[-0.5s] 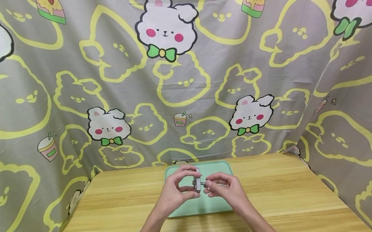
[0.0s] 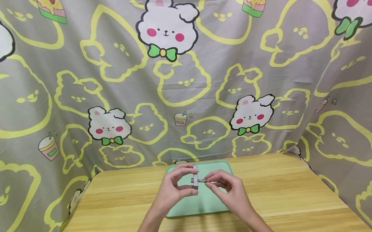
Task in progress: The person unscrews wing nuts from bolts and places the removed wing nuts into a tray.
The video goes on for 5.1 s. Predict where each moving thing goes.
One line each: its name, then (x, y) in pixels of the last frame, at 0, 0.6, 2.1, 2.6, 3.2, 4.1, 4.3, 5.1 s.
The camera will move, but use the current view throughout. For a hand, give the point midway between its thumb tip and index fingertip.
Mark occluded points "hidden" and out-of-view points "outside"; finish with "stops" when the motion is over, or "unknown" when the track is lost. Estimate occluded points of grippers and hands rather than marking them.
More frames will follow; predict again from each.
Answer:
right hand: (207, 185) (206, 189) (207, 184) (207, 190) (209, 177) (208, 183) (208, 186) (205, 187)

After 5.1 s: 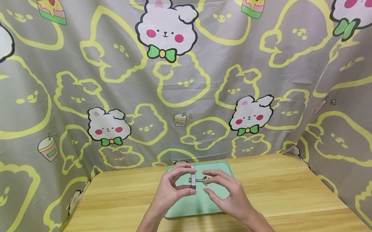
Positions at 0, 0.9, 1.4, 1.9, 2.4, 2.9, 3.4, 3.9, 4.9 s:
right hand: (205, 188) (207, 181) (207, 186) (206, 192) (208, 179) (208, 180) (208, 182) (206, 188) (208, 179)

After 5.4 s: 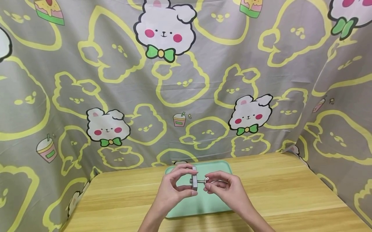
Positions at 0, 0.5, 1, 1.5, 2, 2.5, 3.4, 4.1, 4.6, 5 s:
right hand: (206, 183) (206, 184) (204, 190) (206, 182) (206, 182) (207, 183) (205, 192) (208, 178) (207, 181) (208, 183)

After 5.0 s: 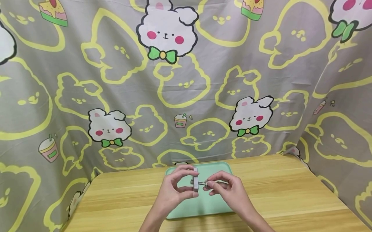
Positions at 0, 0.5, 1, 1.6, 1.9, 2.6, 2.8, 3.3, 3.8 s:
right hand: (208, 184) (206, 190) (206, 192) (207, 182) (207, 184) (207, 189) (205, 191) (206, 187) (206, 182)

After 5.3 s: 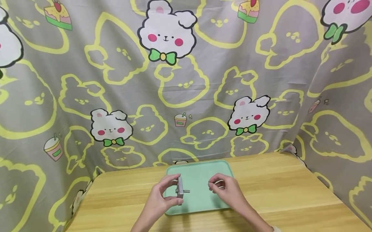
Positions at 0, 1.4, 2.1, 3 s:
gray metal block with bolt: (181, 189) (175, 208) (192, 219) (204, 224)
small metal wing nut: (210, 187) (197, 183) stops
left hand: (182, 189) (177, 209) (195, 220) (205, 227)
right hand: (209, 186) (198, 183) (211, 189) (226, 199)

